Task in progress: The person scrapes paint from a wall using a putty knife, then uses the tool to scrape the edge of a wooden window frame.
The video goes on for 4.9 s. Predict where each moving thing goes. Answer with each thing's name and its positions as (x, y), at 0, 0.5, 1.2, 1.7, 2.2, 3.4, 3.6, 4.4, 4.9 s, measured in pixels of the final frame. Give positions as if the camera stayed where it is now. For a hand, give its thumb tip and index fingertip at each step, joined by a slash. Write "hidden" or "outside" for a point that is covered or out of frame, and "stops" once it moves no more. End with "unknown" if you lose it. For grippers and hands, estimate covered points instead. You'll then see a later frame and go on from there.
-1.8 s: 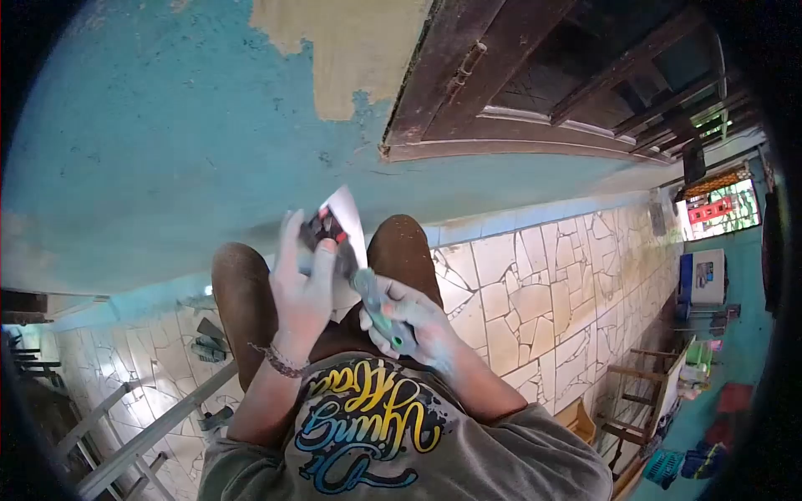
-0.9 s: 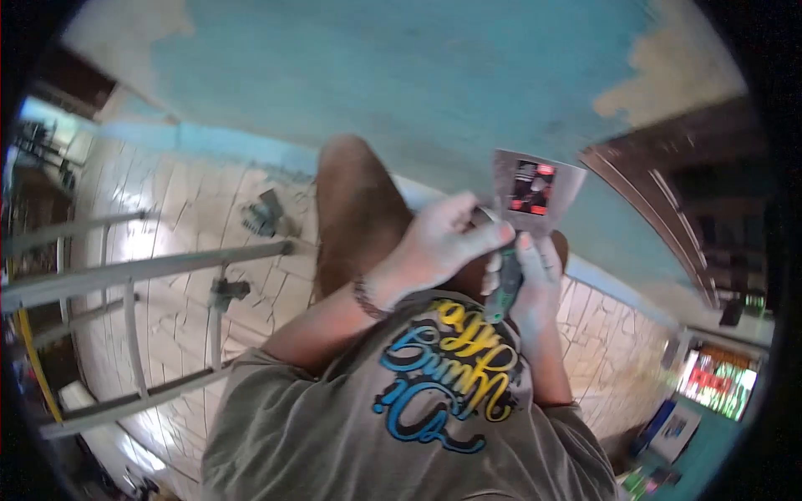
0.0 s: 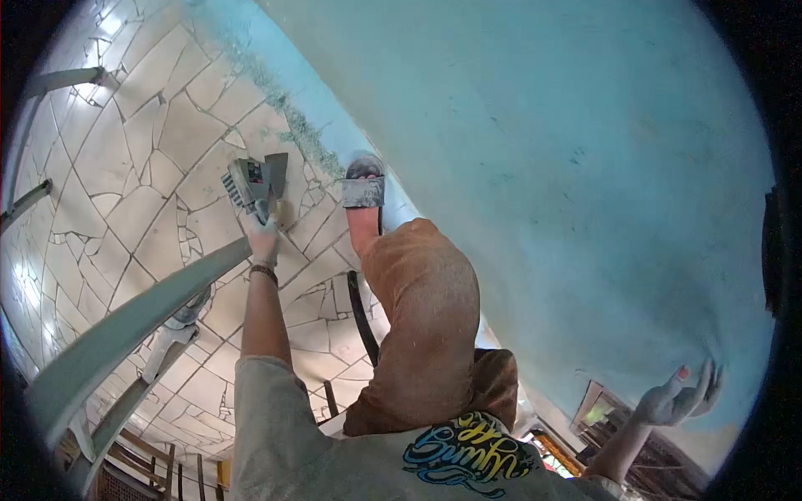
wooden-handled putty knife: (277, 185) (277, 185) (305, 195) (529, 367) (574, 434) (640, 465) (649, 469) (643, 456) (641, 459)
left hand: (271, 214)/(262, 212) (269, 215)/(255, 209) (318, 213)/(308, 216) (513, 417)/(501, 404) (545, 458)/(550, 446) (598, 423)/(607, 412) (600, 449)/(620, 425) (618, 459)/(635, 423) (614, 461)/(636, 424)
right hand: (692, 367)/(708, 358) (693, 345)/(712, 345) (692, 332)/(709, 329) (629, 436)/(642, 411) (603, 433)/(598, 429) (631, 494)/(622, 489) (636, 498)/(630, 491) (629, 497)/(626, 488) (626, 499)/(625, 486)

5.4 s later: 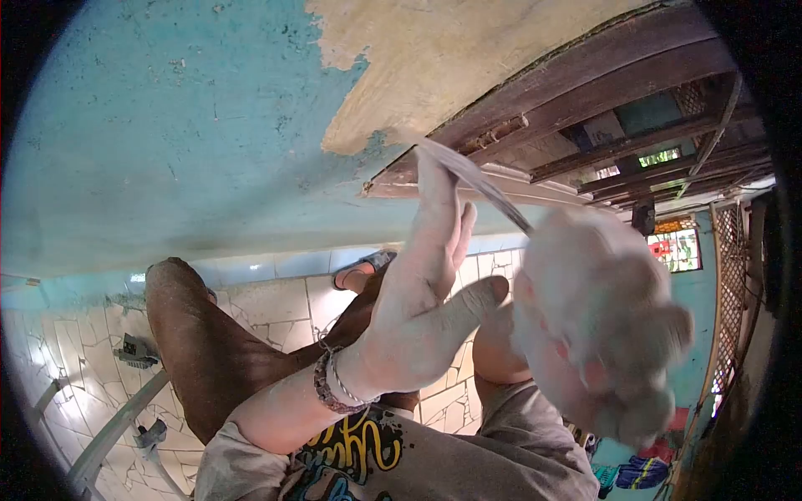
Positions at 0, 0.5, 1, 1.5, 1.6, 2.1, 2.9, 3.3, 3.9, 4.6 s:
wooden-handled putty knife: (504, 207) (485, 205) (476, 200) (465, 202) (502, 207) (502, 210) (472, 208) (498, 211) (508, 212) (497, 212)
left hand: (500, 292)/(431, 152) (495, 303)/(419, 155) (493, 301)/(414, 157) (486, 301)/(412, 168) (502, 306)/(422, 154) (494, 290)/(427, 149) (490, 300)/(424, 175) (494, 297)/(430, 169) (512, 287)/(447, 163) (520, 294)/(444, 169)
right hand: (640, 407)/(580, 373) (637, 418)/(576, 382) (633, 413)/(568, 369) (612, 393)/(550, 358) (624, 371)/(566, 343) (633, 372)/(559, 333) (615, 385)/(547, 348) (619, 352)/(568, 324) (642, 359)/(581, 330) (626, 367)/(573, 337)

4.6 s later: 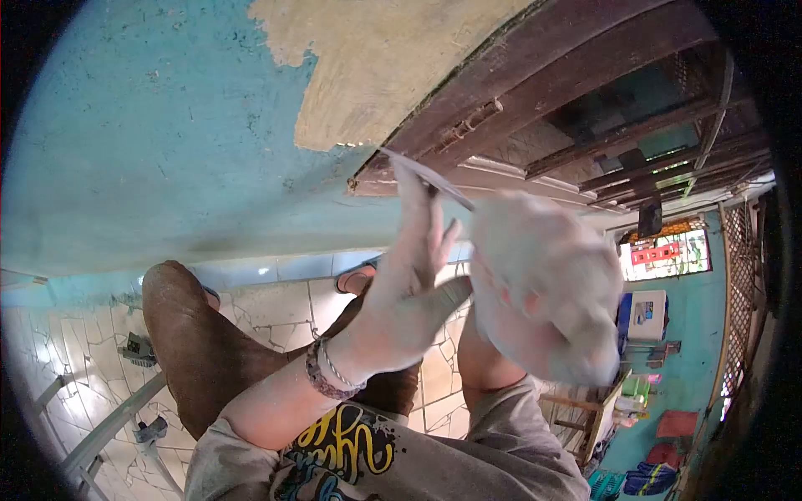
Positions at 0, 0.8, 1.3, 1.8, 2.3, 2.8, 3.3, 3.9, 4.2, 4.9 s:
wooden-handled putty knife: (452, 193) (450, 198) (453, 200) (455, 199) (448, 194) (447, 193) (446, 197) (436, 198) (442, 202) (424, 203)
left hand: (491, 285)/(414, 158) (481, 292)/(413, 160) (477, 295)/(410, 153) unknown
right hand: (606, 368)/(538, 329) (566, 419)/(506, 341) (569, 438)/(504, 363) (594, 376)/(521, 340) (589, 352)/(527, 319) (592, 329)/(538, 313) (582, 337)/(515, 300) (559, 345)/(503, 295) (563, 392)/(501, 322) (530, 350)/(473, 319)

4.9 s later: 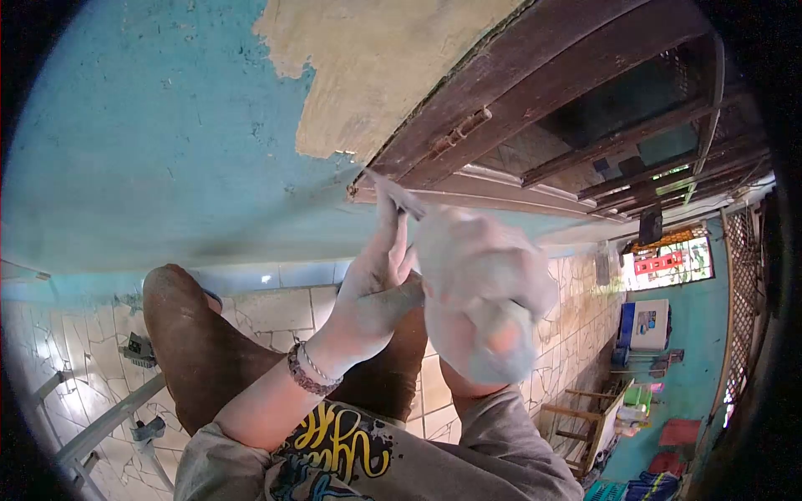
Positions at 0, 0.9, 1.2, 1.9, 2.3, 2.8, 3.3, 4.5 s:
wooden-handled putty knife: (411, 204) (416, 203) (409, 203) (427, 204) (434, 206) (439, 208) (436, 201) (387, 255)
left hand: (441, 289)/(394, 183) (437, 286)/(394, 181) (439, 280)/(391, 182) (435, 282)/(391, 182) (441, 285)/(395, 177) (447, 288)/(397, 189) (454, 284)/(395, 170) (374, 231)/(367, 221)
right hand: (503, 337)/(452, 310) (504, 329)/(461, 292) (508, 334)/(465, 295) (560, 289)/(497, 276) (537, 297)/(492, 281) (546, 338)/(496, 307) (563, 327)/(501, 299) (403, 308)/(406, 271)

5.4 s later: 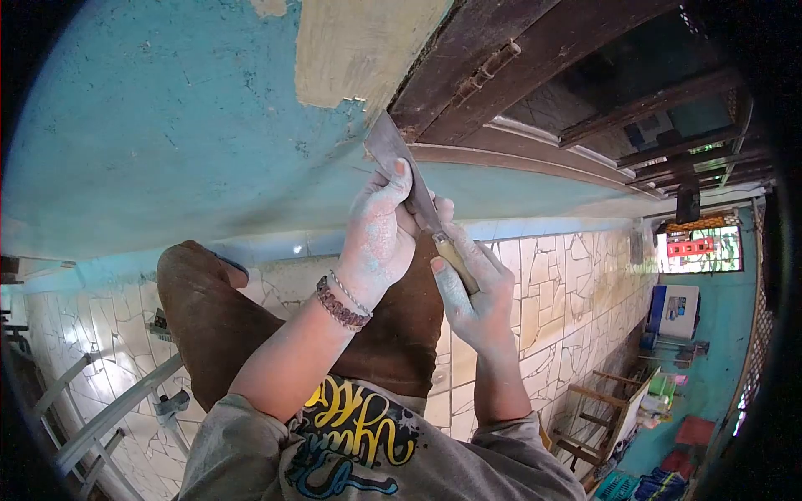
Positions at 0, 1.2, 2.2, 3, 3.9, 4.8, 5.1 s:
wooden-handled putty knife: (422, 209) (419, 204) (420, 181) (424, 237) (396, 113) (420, 131) (414, 130)
left hand: (393, 160)/(413, 178) (388, 160)/(414, 178) (371, 143)/(397, 152) (389, 225)/(425, 270) (440, 216)/(391, 114) (439, 212)/(386, 108) (444, 207)/(388, 111)
right hand: (439, 264)/(447, 220) (436, 257)/(446, 217) (447, 240)/(446, 194) (608, 293)/(527, 263) (657, 422)/(484, 259) (640, 389)/(489, 276) (636, 357)/(492, 266)

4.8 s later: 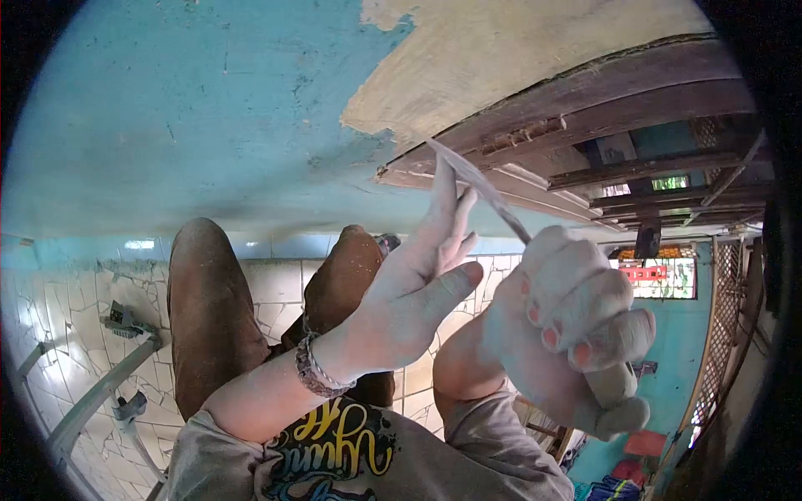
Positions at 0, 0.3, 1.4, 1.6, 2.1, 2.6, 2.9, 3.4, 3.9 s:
wooden-handled putty knife: (500, 208) (487, 200) (480, 208) (474, 206) (471, 206) (475, 209) (461, 208) (469, 209) (469, 205)
left hand: (483, 271)/(438, 153) (483, 264)/(433, 153) (482, 279)/(420, 148) (485, 286)/(418, 150) (477, 272)/(413, 141) (474, 276)/(411, 155) (473, 289)/(413, 162) (468, 276)/(421, 171) (470, 277)/(421, 163)
right hand: (636, 412)/(568, 354) (632, 394)/(562, 343) (637, 420)/(565, 347) (628, 430)/(556, 355) (627, 413)/(556, 337) (629, 403)/(542, 321) (618, 422)/(532, 339) (628, 412)/(558, 339) (635, 372)/(554, 315)

